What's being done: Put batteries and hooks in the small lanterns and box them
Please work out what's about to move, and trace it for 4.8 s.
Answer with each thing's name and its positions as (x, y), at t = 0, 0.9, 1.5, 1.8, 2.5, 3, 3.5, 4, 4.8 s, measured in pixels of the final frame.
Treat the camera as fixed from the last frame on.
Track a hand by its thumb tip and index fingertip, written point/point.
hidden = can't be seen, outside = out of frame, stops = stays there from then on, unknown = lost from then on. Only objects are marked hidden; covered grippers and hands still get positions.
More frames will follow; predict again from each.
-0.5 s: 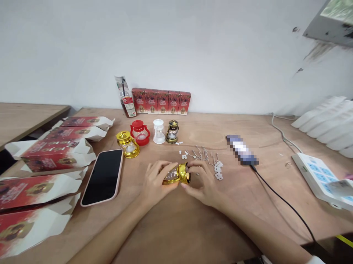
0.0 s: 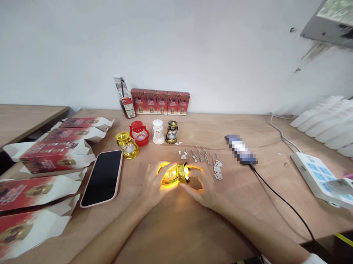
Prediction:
gold mini lantern: (176, 175) (176, 175) (164, 163) (164, 162) (168, 163) (168, 165) (169, 166) (169, 167) (155, 163)
left hand: (175, 176)/(176, 164) (175, 179)/(175, 165) (168, 168)/(162, 158) (168, 167)/(161, 157) (168, 169)/(164, 157) (169, 169)/(167, 158) (167, 170)/(167, 157) (168, 171)/(167, 158) (166, 164)/(152, 152)
right hand: (184, 183)/(187, 176) (190, 184)/(183, 178) (195, 158)/(191, 154) (188, 154)/(185, 154) (185, 152)/(183, 153) (181, 163)/(176, 163) (183, 163)/(176, 161) (187, 167)/(177, 159) (208, 148)/(204, 149)

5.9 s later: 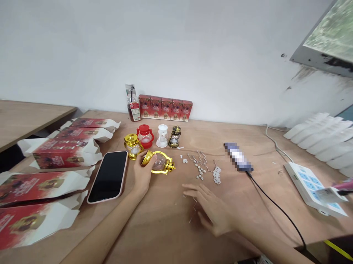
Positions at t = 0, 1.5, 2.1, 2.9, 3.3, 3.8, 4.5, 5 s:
gold mini lantern: (159, 163) (160, 163) (161, 164) (162, 163) (163, 164) (165, 165) (167, 165) (173, 168)
thin wire hook: (194, 210) (178, 173) (177, 172) (180, 166) (181, 168) (184, 170) (185, 168) (190, 169)
left hand: (156, 155)/(149, 152) (157, 155)/(155, 156) (157, 155)/(156, 156) (157, 155)/(156, 156) (160, 157)/(155, 157) (161, 158)/(158, 158) (164, 164)/(157, 158) (168, 165)/(160, 161)
right hand: (201, 210)/(184, 194) (175, 175)/(177, 159) (174, 175)/(176, 159) (178, 172)/(181, 156) (179, 173)/(180, 159) (179, 175)/(182, 159) (182, 172)/(182, 159) (187, 174)/(186, 160)

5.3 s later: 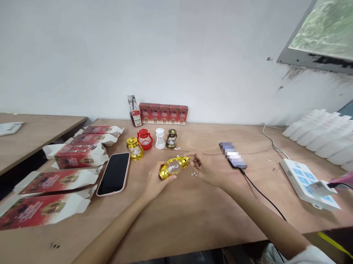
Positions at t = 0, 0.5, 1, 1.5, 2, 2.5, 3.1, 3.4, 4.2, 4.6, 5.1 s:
gold mini lantern: (174, 167) (181, 167) stops
red Christmas carton: (79, 158) (79, 158) (84, 153) (58, 138) (149, 179) (160, 204) (159, 197) (159, 194) (160, 202) (155, 207) (148, 189)
left hand: (175, 175)/(168, 166) (168, 178)/(168, 165) (90, 157)/(88, 142) (82, 144)/(79, 132) (147, 191)/(153, 171) (161, 222)/(167, 181) (156, 204)/(165, 192) (165, 200)/(155, 174) (167, 204)/(167, 187) (161, 231)/(150, 193) (153, 188)/(138, 167)
right hand: (193, 165)/(184, 159) (179, 177)/(177, 178) (174, 206)/(170, 206) (179, 199)/(173, 195) (170, 181)/(164, 173) (181, 189)/(166, 199) (176, 192)/(167, 181) (189, 181)/(175, 177) (169, 198)/(173, 185) (163, 220)/(163, 191) (166, 212)/(161, 205)

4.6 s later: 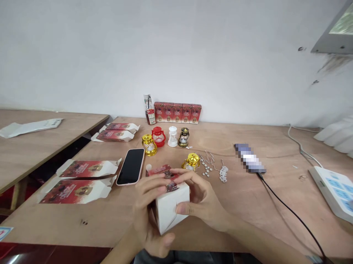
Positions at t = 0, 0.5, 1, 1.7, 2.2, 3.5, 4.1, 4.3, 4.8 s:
gold mini lantern: (192, 163) (192, 163) (188, 166) (178, 156) (170, 163) hidden hidden hidden hidden
red Christmas carton: (168, 199) (160, 182) (150, 179) (163, 178) (166, 180) (170, 180) (170, 183) (211, 140) (207, 114)
left hand: (174, 223)/(164, 185) (165, 182)/(152, 161) (161, 187)/(142, 164) (172, 188)/(156, 172) (173, 186)/(158, 166) (177, 187)/(177, 167) (173, 200)/(170, 174) (172, 202)/(173, 176) (172, 205)/(176, 175)
right hand: (175, 213)/(175, 186) (176, 206)/(172, 198) (189, 173)/(189, 154) (181, 157)/(191, 140) (168, 178)/(165, 153) (175, 176)/(168, 165) (175, 196)/(168, 185) (210, 150)/(218, 126) (207, 117)/(211, 107)

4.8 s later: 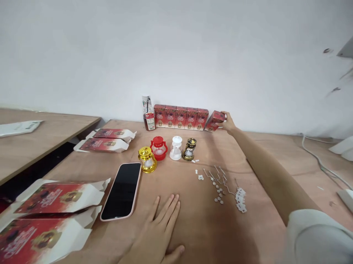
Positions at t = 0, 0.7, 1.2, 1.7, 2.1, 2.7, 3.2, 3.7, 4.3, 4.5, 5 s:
dark bronze mini lantern: (190, 149) (191, 150) (186, 198) (173, 185) (177, 191) (180, 194) (183, 196) (186, 198) stops
white plastic battery cover: hidden hidden hidden (243, 208) (243, 207) (217, 226) stops
silver button battery: hidden hidden hidden hidden hidden hidden (218, 202) (213, 199) (190, 207) (188, 209) (190, 204)
left hand: (179, 249)/(184, 205) (183, 242)/(185, 203) (189, 194)/(197, 188) (188, 193)/(179, 177) (187, 195)/(183, 181) (188, 197)/(185, 183) (188, 199)/(188, 186) (185, 199)/(189, 188) (184, 200)/(190, 187) stops
right hand: (216, 124)/(220, 113) (191, 147)/(196, 132) (197, 227)/(190, 220) (237, 214)/(234, 202) (241, 208)/(237, 202) (228, 207)/(222, 203) (221, 202)/(219, 203) (214, 201)/(214, 202) (198, 209)/(189, 211) (194, 207)/(190, 211) (197, 206)/(190, 208)

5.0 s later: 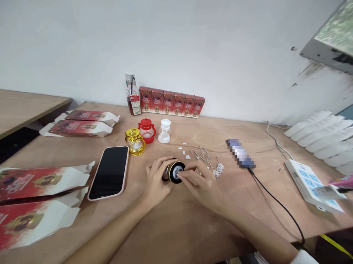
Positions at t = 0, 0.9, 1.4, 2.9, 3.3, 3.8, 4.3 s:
silver button battery: hidden (199, 171) (186, 173) (184, 174) (179, 174) hidden hidden
right hand: (184, 175)/(178, 178) (205, 174)/(198, 175) (193, 174)/(188, 172) (190, 175)/(186, 175) (185, 174)/(181, 176) (180, 169)/(185, 167) (201, 191)/(196, 189)

